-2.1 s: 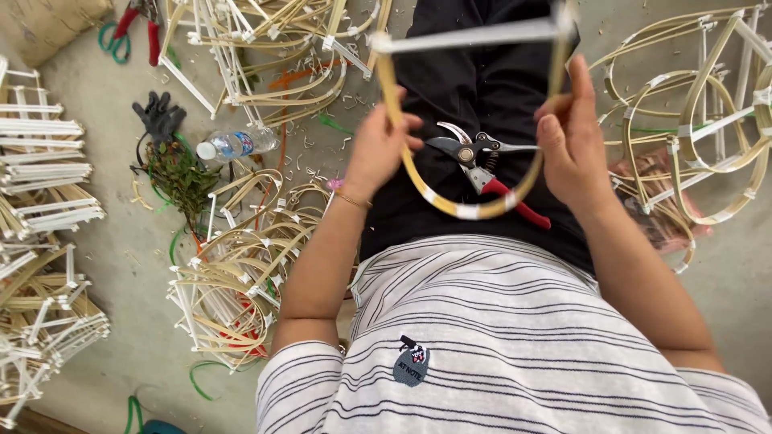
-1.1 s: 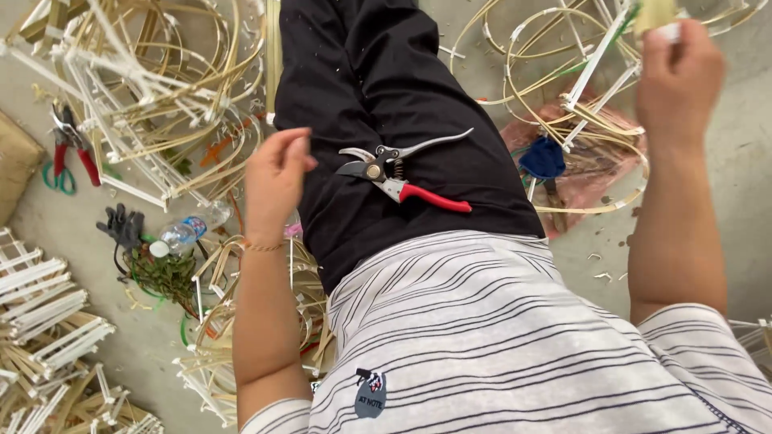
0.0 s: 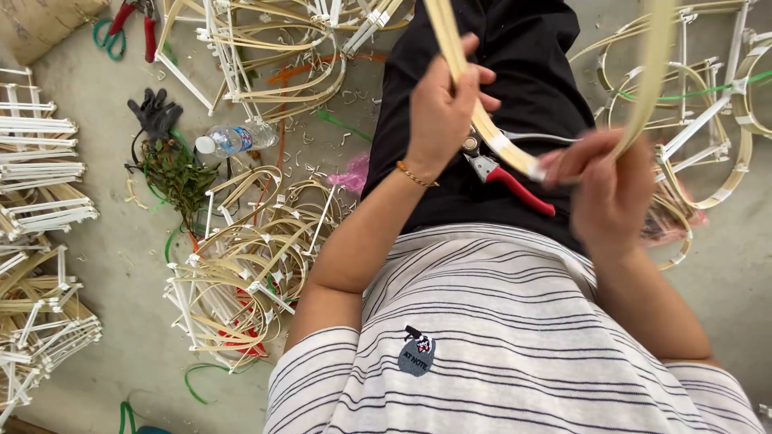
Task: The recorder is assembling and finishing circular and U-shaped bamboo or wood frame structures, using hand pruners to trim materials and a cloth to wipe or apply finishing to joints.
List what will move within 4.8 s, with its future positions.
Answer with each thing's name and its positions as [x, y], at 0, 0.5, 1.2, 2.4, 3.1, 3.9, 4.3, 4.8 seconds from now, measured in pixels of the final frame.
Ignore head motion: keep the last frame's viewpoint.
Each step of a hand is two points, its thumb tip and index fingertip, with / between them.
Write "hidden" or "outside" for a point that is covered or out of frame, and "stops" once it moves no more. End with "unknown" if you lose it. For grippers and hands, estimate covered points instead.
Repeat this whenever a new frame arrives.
U-shaped bamboo frame with white crossbar: [555, 66] [654, 91] [536, 105] [425, 154] [419, 157] [442, 157] [446, 154] [456, 156]
left hand: [475, 68]/[476, 42] [486, 110]/[507, 66] [430, 45]/outside [458, 124]/[488, 81] [463, 126]/[508, 97] [485, 128]/[509, 114] [490, 127]/[509, 114] [485, 134]/[507, 125]
right hand: [604, 167]/[585, 151] [630, 96]/[622, 76] [604, 108]/[607, 65] [524, 124]/[519, 96] [493, 96]/[483, 84] [497, 134]/[488, 125] [496, 133]/[489, 126] [499, 140]/[494, 139]

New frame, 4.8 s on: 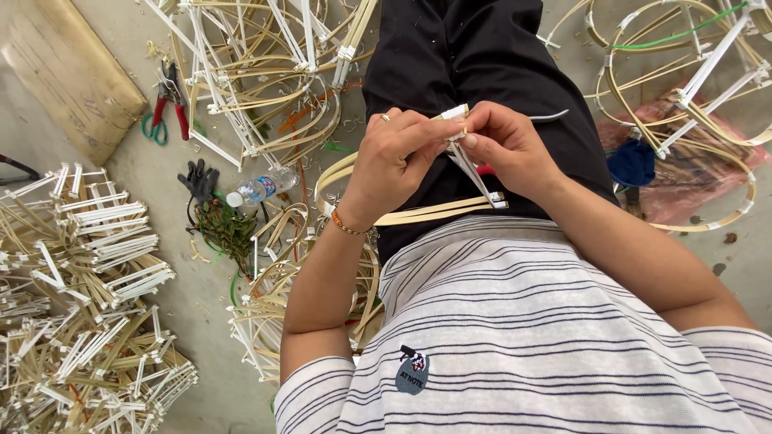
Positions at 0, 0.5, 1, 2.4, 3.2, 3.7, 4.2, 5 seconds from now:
red and silver handled pruners: [478, 157] [478, 157] [478, 157] [478, 157] [558, 133] [553, 153] [531, 172] [564, 42]
U-shaped bamboo frame with white crossbar: [413, 171] [415, 167] [420, 159] [403, 219] [385, 163] [423, 248] [437, 254] [411, 123]
left hand: [445, 141]/[461, 128] [453, 144]/[464, 124] [445, 123]/[472, 95] [464, 210]/[458, 201] [317, 66]/[326, 47] [422, 140]/[437, 115] [453, 150]/[465, 133] [351, 67]/[323, 26]
right hand: [467, 140]/[463, 140] [462, 131]/[459, 137] [510, 112]/[505, 111] [485, 198]/[508, 215] [573, 151]/[576, 118] [564, 223]/[548, 156] [546, 224]/[524, 146] [518, 110]/[531, 57]

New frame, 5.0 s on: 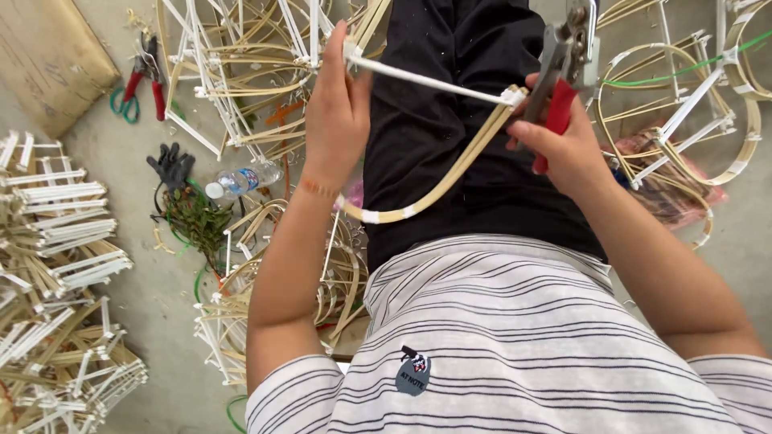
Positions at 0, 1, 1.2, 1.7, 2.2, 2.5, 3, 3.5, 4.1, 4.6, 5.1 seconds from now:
red and silver handled pruners: [564, 72] [525, 172] [507, 181] [543, 156] [517, 174] [515, 175] [519, 134] [442, 178] stops
U-shaped bamboo frame with white crossbar: [416, 133] [389, 252] [391, 257] [386, 249] [405, 256] [407, 257] [376, 212] [458, 84] [471, 109] hidden hidden
U-shaped bamboo frame with white crossbar: hidden hidden hidden hidden hidden hidden hidden hidden [682, 111] [670, 106] [613, 77]
left hand: [363, 71]/[342, 28] [445, 141]/[456, 141] [449, 143]/[459, 140] [438, 140]/[450, 136] [445, 144]/[461, 135] [452, 150]/[470, 138] [416, 108]/[429, 91] [321, 48]/[342, 45] [341, 50]/[366, 56] [222, 98]/[226, 93] [380, 94]/[406, 97]
right hand: [518, 131]/[532, 82] [526, 219]/[520, 184] [511, 229]/[508, 199] [529, 226]/[512, 177] [530, 234]/[513, 154] [528, 230]/[508, 153] [519, 186]/[523, 134] [532, 124]/[524, 106] [578, 107]/[542, 117] [574, 131]/[580, 120] [651, 129]/[662, 103]

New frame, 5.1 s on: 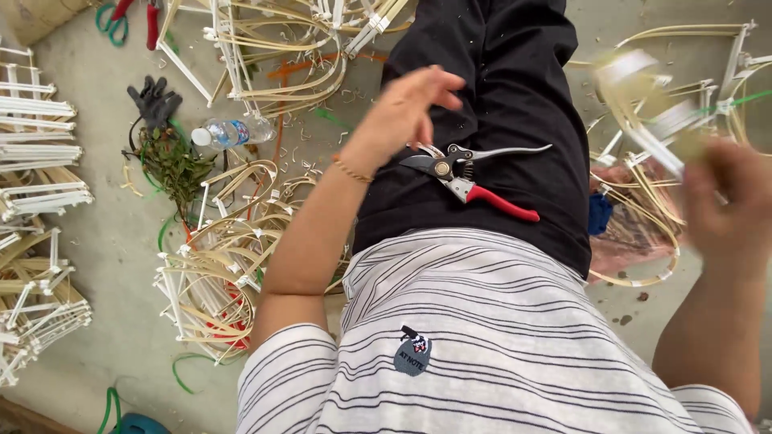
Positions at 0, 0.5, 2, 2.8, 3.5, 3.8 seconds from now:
U-shaped bamboo frame with white crossbar: [657, 115] [525, 79] [593, 101] [696, 152] [556, 116] [496, 135]
left hand: [435, 76]/[455, 86] [430, 63]/[431, 39] [477, 97]/[484, 67] [530, 208]/[540, 160] [450, 100]/[457, 84] [416, 52]/[416, 26]
right hand: [681, 171]/[698, 149] [604, 193]/[689, 84] [563, 203]/[614, 164] [660, 137]/[687, 98] [548, 223]/[584, 157] [521, 233]/[538, 179]

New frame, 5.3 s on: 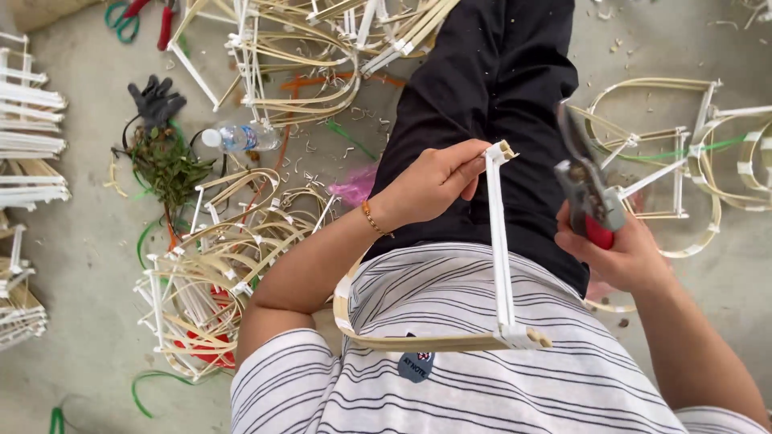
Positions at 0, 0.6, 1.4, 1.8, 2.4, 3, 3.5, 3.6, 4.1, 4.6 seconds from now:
red and silver handled pruners: [591, 193] [570, 192] [535, 206] [585, 149] [560, 114] [523, 193] [549, 202] [549, 202] [576, 206] [561, 215]
U-shaped bamboo frame with white crossbar: [428, 265] [419, 248] [427, 245] [444, 169] [460, 227] [420, 212] [458, 244] [436, 232] [409, 246] [431, 265]
left hand: [487, 160]/[502, 156] [481, 156]/[493, 163] [492, 165]/[495, 179] [434, 66]/[437, 83] [504, 140]/[521, 113] [497, 127]/[490, 155] [509, 146]/[505, 171] [503, 133]/[504, 151] [485, 151]/[474, 181] [499, 171]/[506, 177]
right hand: [560, 242]/[568, 230] [543, 253]/[537, 214] [530, 245]/[533, 198] [543, 204]/[555, 161] [526, 174]/[528, 141] [520, 223]/[537, 170] [525, 145]/[555, 118] [524, 176]/[555, 120] [568, 236]/[573, 220] [541, 265]/[545, 186]

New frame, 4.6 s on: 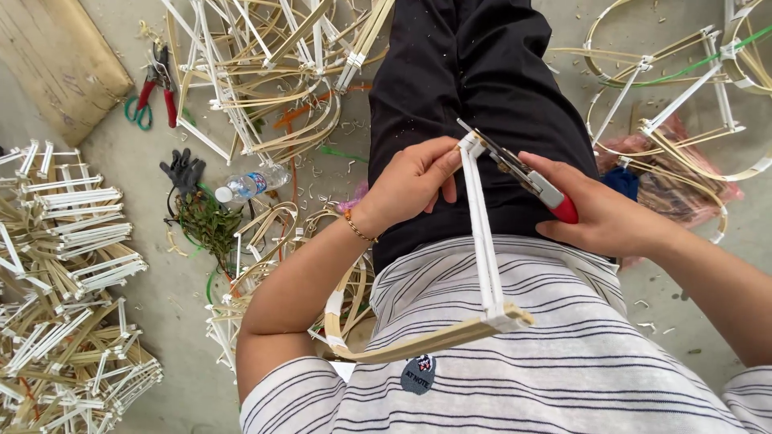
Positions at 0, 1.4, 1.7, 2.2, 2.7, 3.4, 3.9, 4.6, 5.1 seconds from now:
red and silver handled pruners: [531, 181] [444, 181] stops
U-shaped bamboo frame with white crossbar: hidden [657, 116] [677, 13] [505, 73] [459, 89] [552, 87] [619, 130] [601, 120] [594, 140]
left hand: [460, 155]/[473, 156] [335, 146]/[336, 138] [396, 102]/[386, 72] [416, 53]/[412, 12] [407, 71]/[414, 44] [471, 143]/[449, 98] [491, 188]/[478, 143] [481, 204]/[474, 167] [489, 218]/[480, 182]
right hand: [538, 232]/[518, 151] [580, 125]/[592, 118] [689, 91]/[670, 74] [648, 175]/[682, 95] [522, 208]/[522, 162] [614, 94]/[614, 68] [585, 111]/[584, 86] [548, 141]/[548, 118] [543, 122]/[546, 109]

